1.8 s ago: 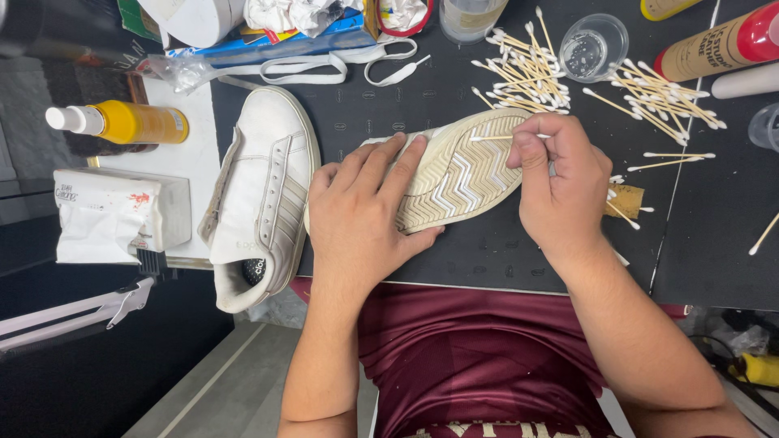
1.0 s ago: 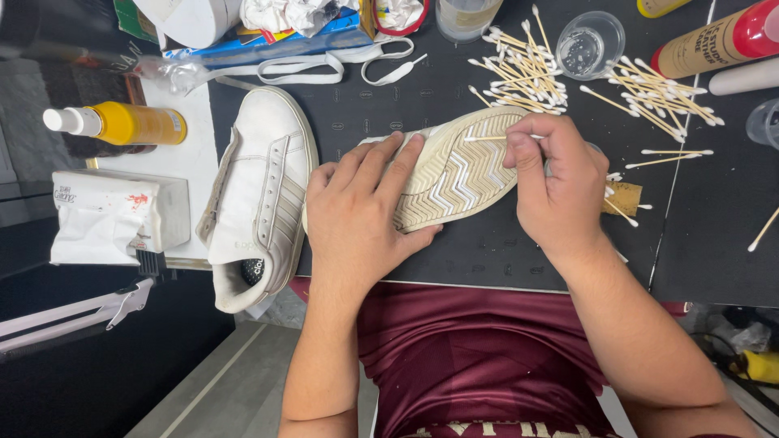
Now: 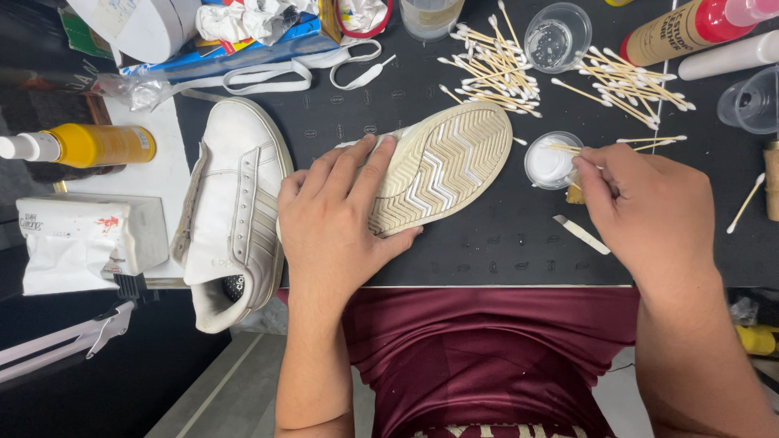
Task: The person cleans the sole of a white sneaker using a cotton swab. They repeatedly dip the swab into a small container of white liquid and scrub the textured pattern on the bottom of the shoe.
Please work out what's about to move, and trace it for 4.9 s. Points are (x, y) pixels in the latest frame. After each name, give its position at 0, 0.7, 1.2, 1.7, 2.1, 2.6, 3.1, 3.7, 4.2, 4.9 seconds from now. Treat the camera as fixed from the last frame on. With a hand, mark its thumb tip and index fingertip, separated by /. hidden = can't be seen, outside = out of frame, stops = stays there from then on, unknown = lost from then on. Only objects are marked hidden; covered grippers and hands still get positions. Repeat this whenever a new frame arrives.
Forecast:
wooden cotton swab: (581, 152) (556, 164) (481, 134) (476, 136) (480, 140) (483, 143) (487, 145) (490, 149) (492, 152) (595, 178)
right hand: (581, 163)/(589, 160) (572, 157)/(569, 157) (495, 131)/(491, 128) (491, 132)/(487, 130) (494, 134)/(490, 134) (496, 136)/(492, 136) (500, 138)/(497, 138) (503, 142)/(501, 142) (504, 145)/(504, 143) (599, 179)/(603, 176)

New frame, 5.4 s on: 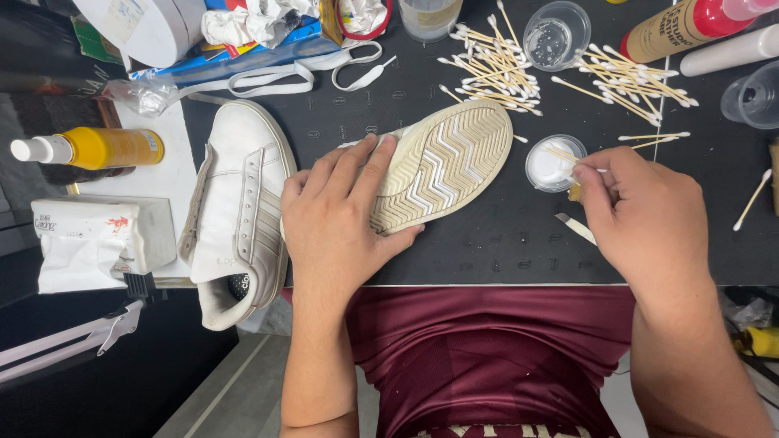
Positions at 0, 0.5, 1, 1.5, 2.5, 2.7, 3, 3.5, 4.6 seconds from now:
wooden cotton swab: (578, 164) (544, 162) (493, 156) (492, 159) (491, 160) (489, 166) (579, 167) (579, 167) (492, 170)
right hand: (582, 170)/(587, 169) (560, 162)/(558, 159) (506, 153)/(506, 149) (505, 157)/(506, 153) (500, 162)/(502, 157) (501, 165)/(503, 160) (589, 169)/(591, 162) (581, 174)/(590, 172) (501, 171)/(501, 165)

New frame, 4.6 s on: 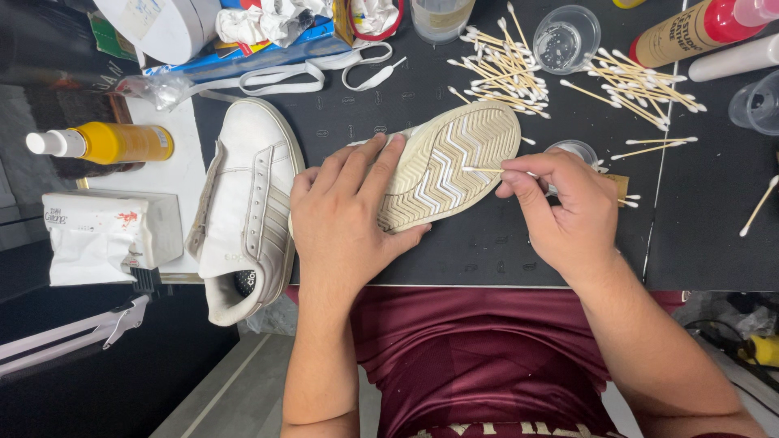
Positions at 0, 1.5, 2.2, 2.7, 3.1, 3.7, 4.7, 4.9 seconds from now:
wooden cotton swab: (500, 170) (506, 176) (590, 166) (587, 170) (503, 179) (496, 179) (502, 186) (503, 188)
right hand: (509, 171)/(509, 165) (522, 175)/(518, 167) (594, 173)/(600, 172) (597, 172)/(596, 171) (515, 176)/(513, 171) (506, 175)/(504, 171) (513, 182)/(511, 180) (512, 185)/(512, 182)

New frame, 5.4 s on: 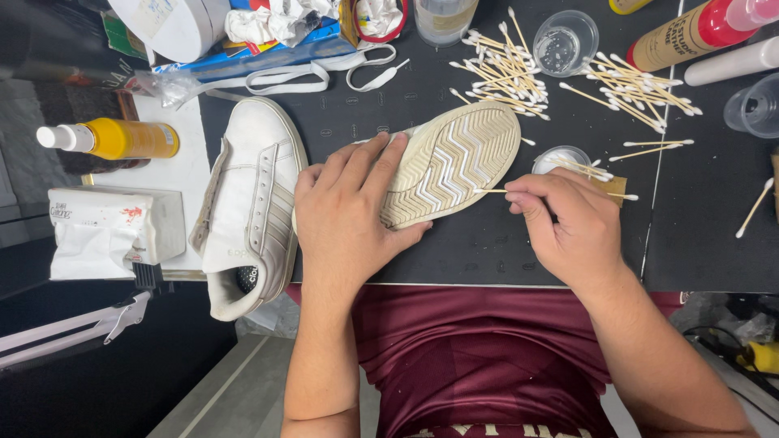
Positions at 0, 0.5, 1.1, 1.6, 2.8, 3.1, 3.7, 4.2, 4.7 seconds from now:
wooden cotton swab: (508, 191) (603, 188) (585, 179) (512, 195) (509, 195) (508, 197) (588, 186) (585, 183) (524, 198)
right hand: (516, 189)/(515, 186) (605, 188)/(608, 183) (593, 186)/(596, 188) (518, 195)/(517, 188) (512, 198)/(514, 192) (513, 198)/(514, 193) (594, 187)/(599, 183) (587, 185)/(592, 180) (538, 199)/(538, 189)

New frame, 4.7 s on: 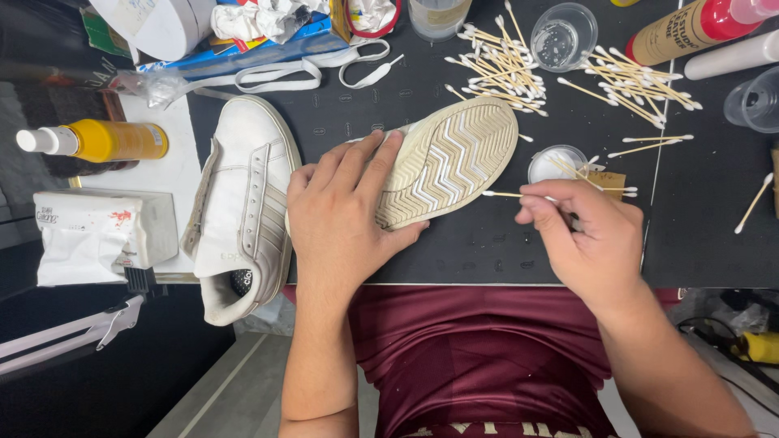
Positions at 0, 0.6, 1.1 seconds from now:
wooden cotton swab: (520, 196) (507, 193) (544, 192)
right hand: (533, 197)/(533, 187) (516, 195)/(514, 186) (547, 197)/(560, 185)

